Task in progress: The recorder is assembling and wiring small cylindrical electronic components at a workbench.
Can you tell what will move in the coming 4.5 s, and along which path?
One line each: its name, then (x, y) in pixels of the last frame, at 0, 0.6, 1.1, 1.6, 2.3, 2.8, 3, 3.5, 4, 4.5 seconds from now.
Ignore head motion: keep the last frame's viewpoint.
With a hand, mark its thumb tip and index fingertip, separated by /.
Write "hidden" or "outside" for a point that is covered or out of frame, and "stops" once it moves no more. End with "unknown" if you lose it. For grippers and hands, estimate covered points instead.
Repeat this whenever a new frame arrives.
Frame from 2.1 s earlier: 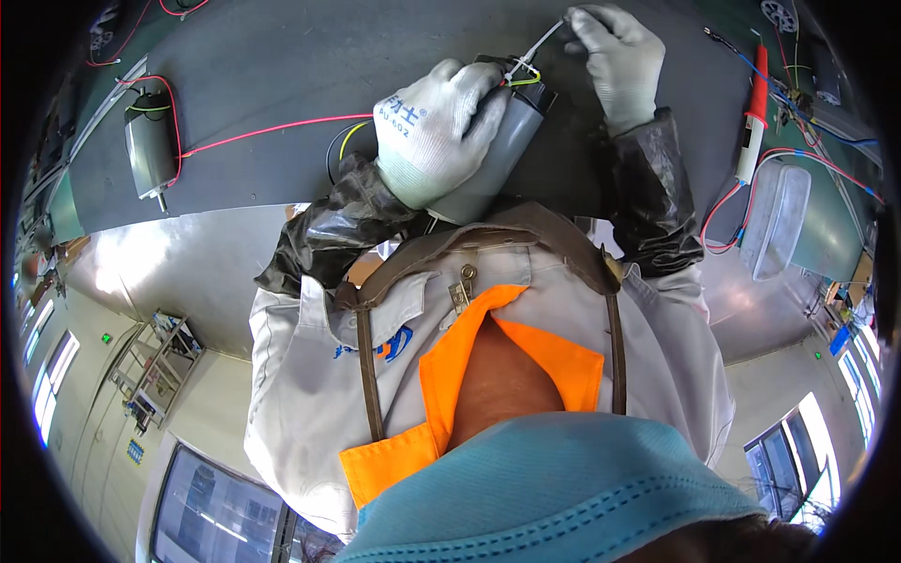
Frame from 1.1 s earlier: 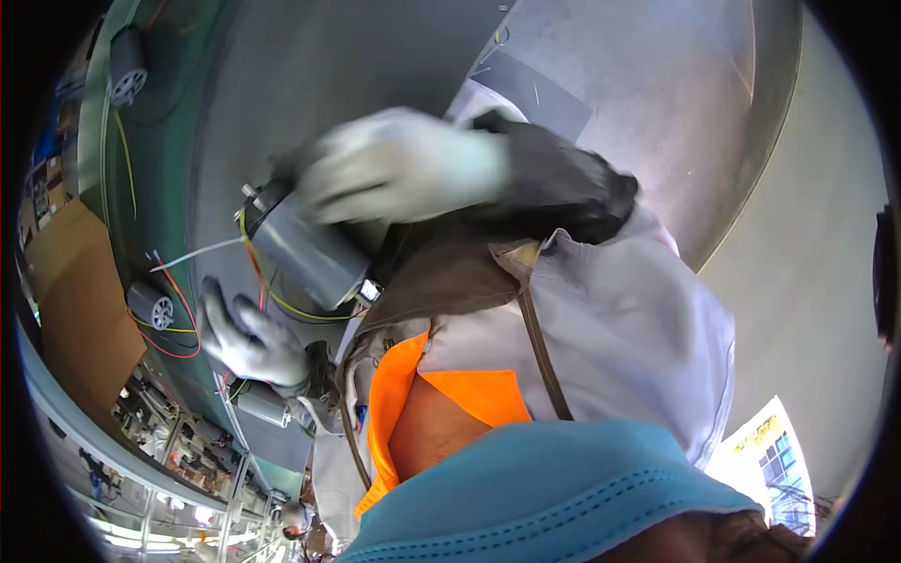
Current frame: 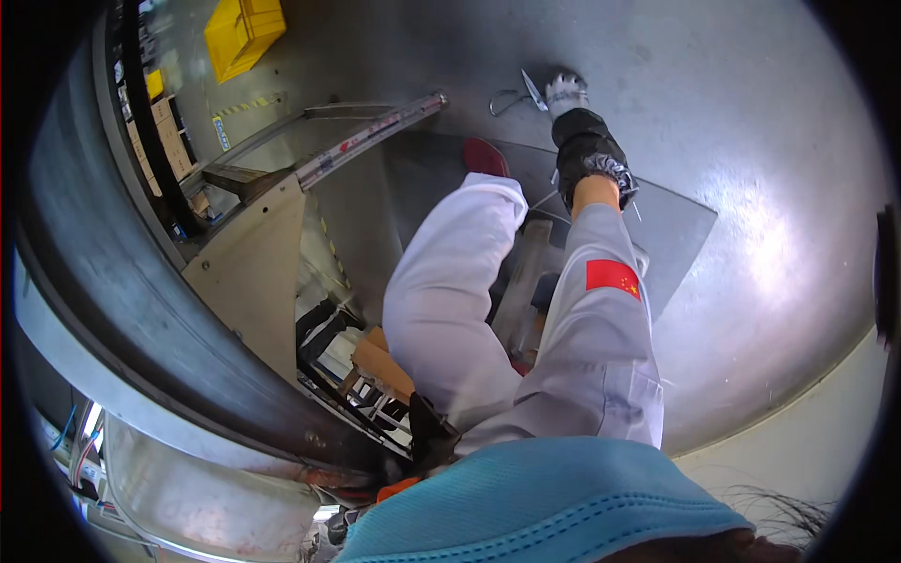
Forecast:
grey cylindrical motor with wires: hidden hidden (375, 494) (375, 494) (375, 494) (375, 494) (375, 494) (379, 491) (303, 439) (305, 449)
yellow-handled scissors: (522, 96) (598, 185) outside (318, 519) (316, 450) (337, 440) (320, 428) (300, 425) stops
white cable tie: (330, 490) (330, 490) (330, 490) (330, 490) (330, 490) (331, 488) (373, 512) hidden hidden hidden
left hand: (409, 454)/(334, 460) (411, 436)/(350, 431) outside (314, 548)/(308, 532) (308, 478)/(306, 459) (319, 470)/(321, 459) (375, 502)/(370, 486) (403, 467)/(393, 472) (399, 468)/(382, 467) (401, 463)/(384, 460)
right hand: (550, 87)/(549, 82) (631, 191)/(633, 203) outside (345, 526)/(336, 509) (322, 485)/(318, 448) (356, 478)/(336, 446) (334, 458)/(307, 449) (411, 481)/(372, 473) (305, 413)/(297, 418) (374, 450)/(363, 436)

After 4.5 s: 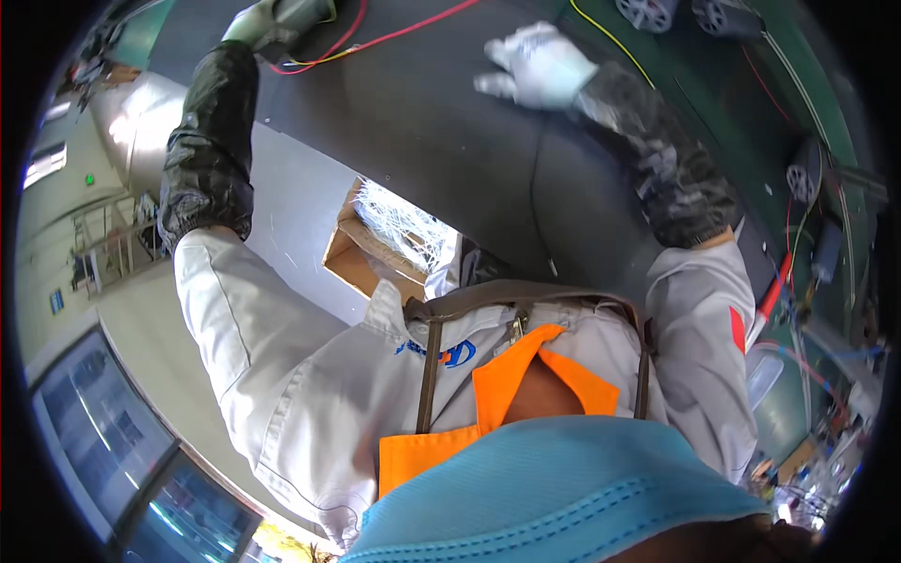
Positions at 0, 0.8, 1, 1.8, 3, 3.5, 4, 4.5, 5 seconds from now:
grey cylindrical motor with wires: (728, 17) hidden hidden hidden hidden hidden hidden hidden outside
red and white test probe: (774, 291) (774, 291) (774, 291) (774, 291) (754, 225) (638, 51) (764, 304) stops
blue test lead with clip: (784, 294) (784, 294) (787, 296) (664, 332) (689, 307) (692, 300) (712, 300) (834, 324) (834, 324)
left hand: (301, 30)/outside (517, 180)/(521, 162) (499, 272)/(505, 261) (626, 204)/(624, 201) (622, 180)/(639, 189) (632, 186)/(646, 191) (629, 177)/(636, 188) (626, 129)/(619, 109) (486, 53)/(498, 21)
right hand: (494, 82)/(514, 59) (764, 308)/(768, 306) (792, 310)/(796, 301) (631, 261)/(661, 218) (739, 276)/(761, 256) (680, 110)/(677, 91) (704, 316)/(730, 285) (723, 197)/(711, 180) outside

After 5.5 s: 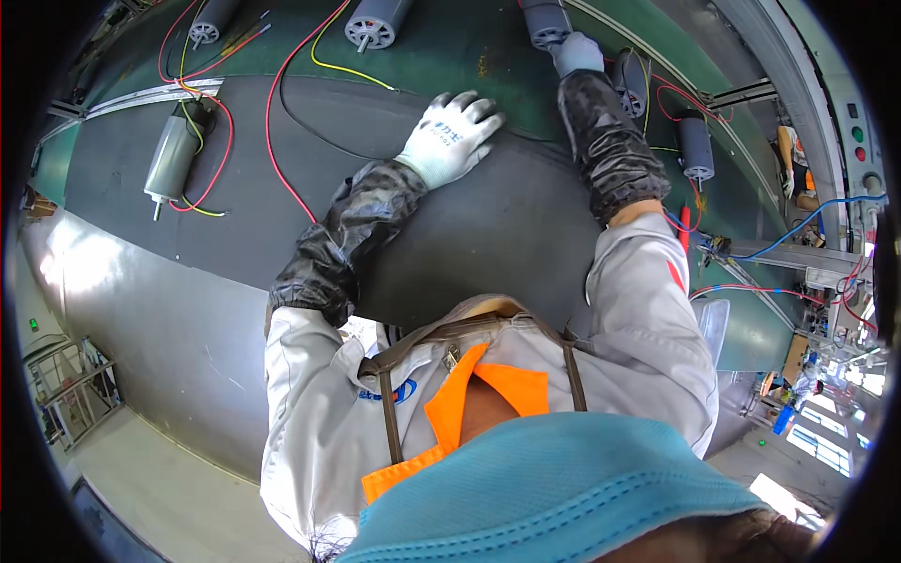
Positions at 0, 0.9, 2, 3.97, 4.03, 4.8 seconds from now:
grey cylindrical motor with wires: (546, 21) (510, 263) (510, 275) (481, 289) (479, 282) (456, 271)
left hand: (481, 147)/(495, 115) (489, 211)/(533, 178) (498, 240)/(507, 196) (442, 275)/(444, 251) (459, 248)/(448, 258) (458, 220)/(452, 204)
right hand: (543, 48)/(564, 44) (490, 331)/(493, 315) (531, 314)/(559, 264) (397, 381)/(386, 372) (344, 386)/(336, 376) (689, 308)/(693, 294)

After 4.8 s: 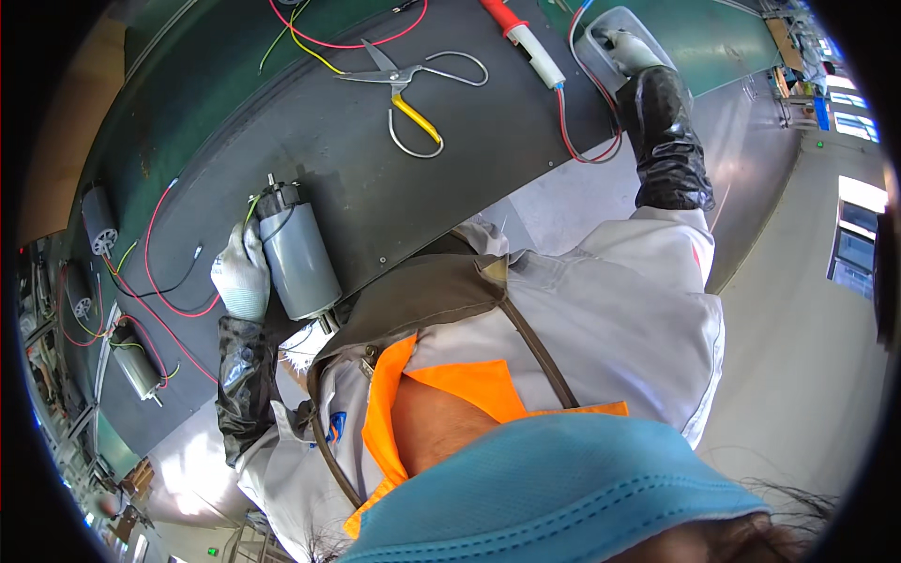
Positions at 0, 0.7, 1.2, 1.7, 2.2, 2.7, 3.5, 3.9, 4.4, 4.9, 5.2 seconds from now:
grey cylindrical motor with wires: (297, 253) (313, 248) (307, 252) (308, 267) (314, 263) (323, 261) (331, 258) (333, 245) (327, 252) (334, 262) (325, 251)
white cable tie: hidden (531, 39) (368, 181) (269, 244) (266, 205) (273, 202) (293, 180) (326, 146) (296, 144) (288, 181) (316, 136)
white cable tie: hidden (538, 47) (343, 217) stops
left hand: (251, 229)/(245, 219) (265, 229)/(257, 231) (237, 244)/(246, 246) (250, 250)/(269, 261) (262, 220)/(265, 209) (277, 216)/(276, 208) (296, 199)/(288, 183) (295, 213)/(281, 194) (310, 191)/(296, 188) (312, 226)/(308, 197) (308, 196)/(295, 166)
right hand: (602, 49)/(595, 33) (583, 18)/(572, 3) (370, 100)/(357, 96) (309, 262)/(279, 256) (267, 195)/(260, 185) (284, 187)/(269, 182) (301, 182)/(296, 174) (329, 114)/(326, 115) (291, 108)/(289, 124) (247, 140)/(252, 150) (431, 118)/(426, 75)

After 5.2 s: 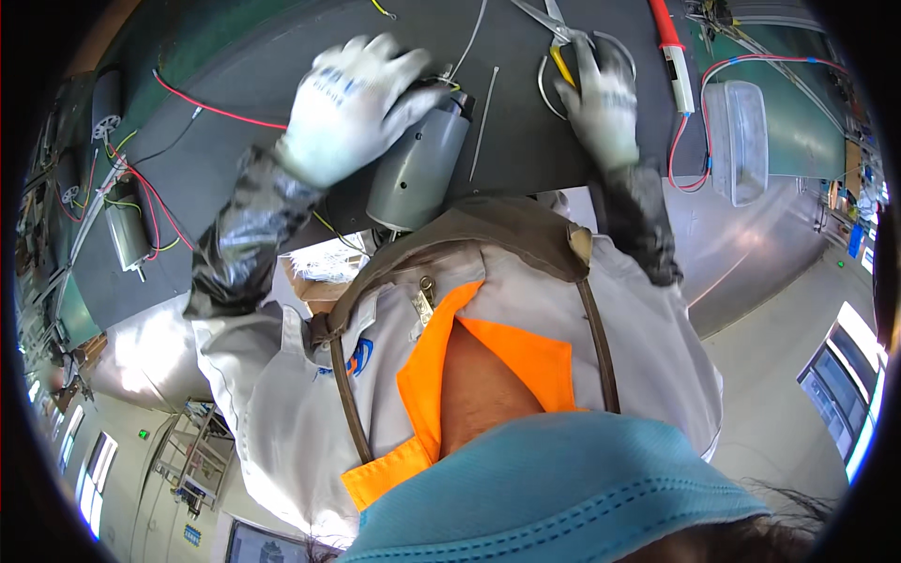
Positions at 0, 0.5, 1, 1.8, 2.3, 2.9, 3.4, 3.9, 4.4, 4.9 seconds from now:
grey cylindrical motor with wires: (420, 162) (418, 162) (418, 162) (234, 16) hidden hidden hidden hidden hidden hidden
yellow-handled scissors: (566, 38) (608, 122) (533, 106) (614, 93) stops
red and white test probe: (672, 51) (672, 51) (672, 51) (672, 51) (672, 51) (672, 51) (672, 51) (678, 29) outside outside
blue test lead with clip: outside outside outside outside (541, 57) (504, 179) (475, 167) (428, 103) (399, 112) (404, 104)
white cable tie: (470, 38) (438, 50) (383, 88) hidden hidden hidden hidden hidden hidden hidden
left hand: (430, 95)/(429, 57) (403, 10)/(433, 11) (368, 69)/(393, 35) (190, 25)/(195, 21) (344, 226)/(359, 210) (352, 93)/(374, 91) (377, 80)/(398, 81) (306, 99)/(335, 80) (313, 110)/(349, 92) (329, 109)/(347, 90)
right hand: (567, 80)/(585, 40) (597, 168)/(602, 115) (528, 146)/(538, 98) (322, 59)/(316, 43) (548, 82)/(527, 70) (438, 146)/(416, 66) (421, 114)/(417, 54) (667, 68)/(688, 50) outside outside

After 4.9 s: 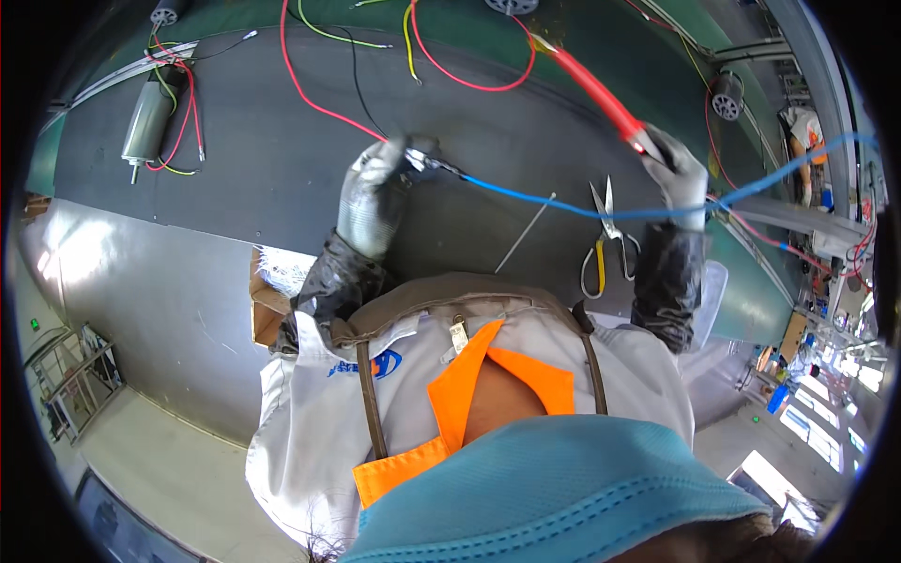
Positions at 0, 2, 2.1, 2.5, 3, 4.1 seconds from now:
red and white test probe: (605, 101) (697, 191) stops
blue test lead with clip: (486, 186) (690, 211) stops
grey cylindrical motor with wires: hidden (689, 161) (690, 116) stops
grey cylindrical motor with wires: (512, 4) outside outside (406, 4) (362, 64) (390, 190)
left hand: (403, 147)/(424, 141) outside outside outside (391, 32)/(371, 2) (387, 181)/(366, 170)
right hand: (644, 157)/(648, 123) (698, 201)/(700, 204) (693, 138)/(702, 135) (636, 142)/(638, 120) (556, 208)/(546, 179) (314, 312)/(313, 302)

